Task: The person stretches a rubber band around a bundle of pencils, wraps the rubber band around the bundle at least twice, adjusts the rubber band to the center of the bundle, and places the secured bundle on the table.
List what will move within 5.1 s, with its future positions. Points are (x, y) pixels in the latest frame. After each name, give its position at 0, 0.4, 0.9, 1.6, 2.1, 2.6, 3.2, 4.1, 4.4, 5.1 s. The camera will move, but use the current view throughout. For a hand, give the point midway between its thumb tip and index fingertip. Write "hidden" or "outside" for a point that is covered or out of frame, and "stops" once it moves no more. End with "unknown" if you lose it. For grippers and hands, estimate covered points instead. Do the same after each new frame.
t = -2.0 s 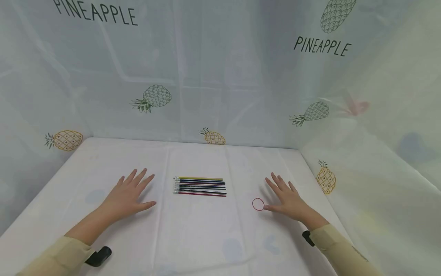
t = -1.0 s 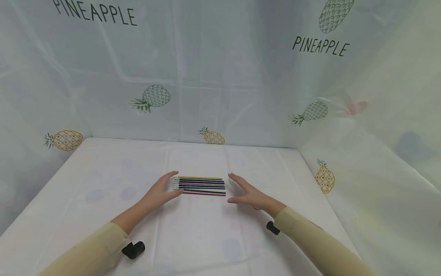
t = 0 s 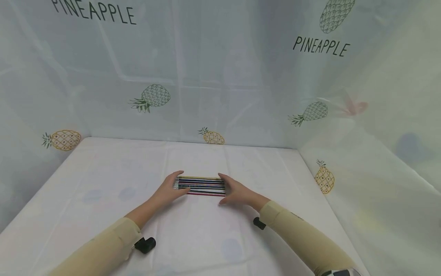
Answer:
right hand: (219, 190) (221, 191) (222, 188) (220, 187) (220, 189) (221, 191) (222, 195) (221, 198) (221, 197) (223, 180)

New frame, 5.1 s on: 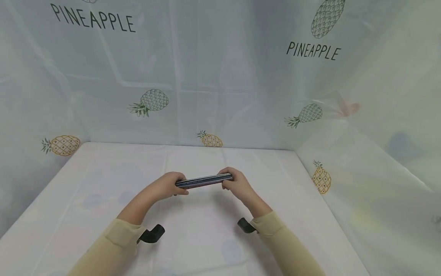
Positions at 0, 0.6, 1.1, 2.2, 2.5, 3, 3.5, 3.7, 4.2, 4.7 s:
bundle of colored pencils: (203, 181) (204, 175) (206, 171) (203, 175) (204, 176) (204, 179) (205, 183) (205, 184) (206, 188) (202, 189)
left hand: (186, 193) (191, 183) (193, 174) (187, 165) (191, 171) (192, 178) (194, 182) (194, 185) (196, 190) (190, 191)
right hand: (222, 181) (217, 170) (226, 167) (225, 172) (226, 171) (223, 171) (222, 172) (221, 176) (221, 185) (236, 194)

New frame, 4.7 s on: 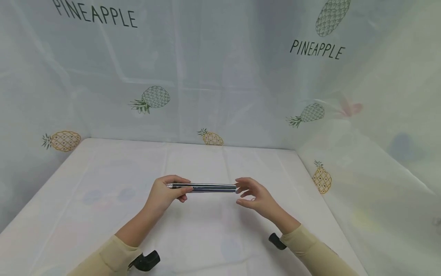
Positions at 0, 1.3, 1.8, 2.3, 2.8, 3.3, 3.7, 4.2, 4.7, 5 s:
bundle of colored pencils: (203, 188) (193, 186) (194, 187) (194, 188) (194, 187) (194, 187) (193, 186) (201, 189) stops
red rubber band: hidden (257, 202) (255, 202) (257, 202) (250, 200) (243, 194) (240, 188) (233, 186) stops
left hand: (191, 189) (181, 189) (181, 188) (182, 190) (182, 190) (181, 189) (181, 189) (188, 191) stops
right hand: (237, 193) (259, 210) (261, 210) (259, 208) (250, 204) (241, 193) (233, 191) (226, 188) (225, 187) (231, 185)

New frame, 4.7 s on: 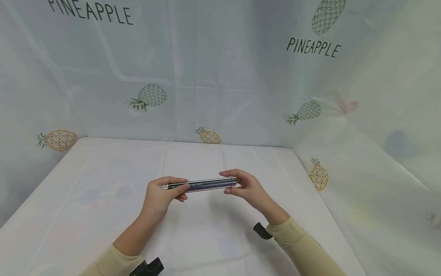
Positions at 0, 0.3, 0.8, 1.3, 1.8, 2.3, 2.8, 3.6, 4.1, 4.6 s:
bundle of colored pencils: (200, 185) (201, 186) (202, 192) (203, 194) (203, 194) (201, 191) (197, 183) (200, 177) (200, 183) (199, 189)
red rubber band: (231, 183) (232, 183) (232, 185) (234, 186) (234, 190) (233, 189) (230, 182) (234, 174) (233, 181) (229, 187)
left hand: (188, 186) (188, 187) (190, 193) (192, 195) (192, 194) (190, 192) (187, 185) (189, 180) (189, 185) (187, 190)
right hand: (223, 185) (229, 183) (232, 183) (230, 188) (231, 192) (237, 197) (228, 183) (232, 170) (229, 177) (228, 188)

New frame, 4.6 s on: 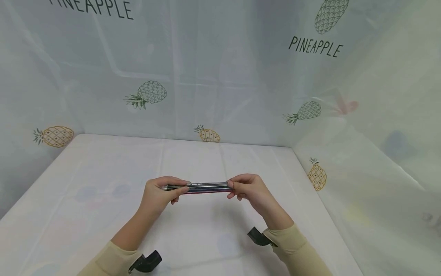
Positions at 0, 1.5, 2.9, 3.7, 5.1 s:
red rubber band: (229, 186) (230, 186) (225, 186) (219, 188) (215, 182)
right hand: (228, 187) (229, 191) (227, 187) (215, 192) (213, 187)

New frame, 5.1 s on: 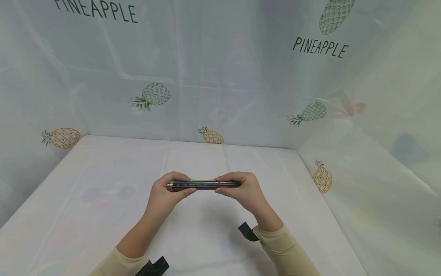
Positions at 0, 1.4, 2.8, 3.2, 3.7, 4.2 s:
bundle of colored pencils: (203, 185) (203, 195) (205, 196) (204, 196) (206, 194) (206, 191)
red rubber band: (218, 184) (215, 195) (215, 196) (215, 198) (212, 195) (207, 191)
left hand: (191, 188) (197, 199) (203, 200) (201, 200) (204, 198) (196, 193)
right hand: (216, 189) (210, 199) (211, 202) (214, 206) (209, 201) (218, 197)

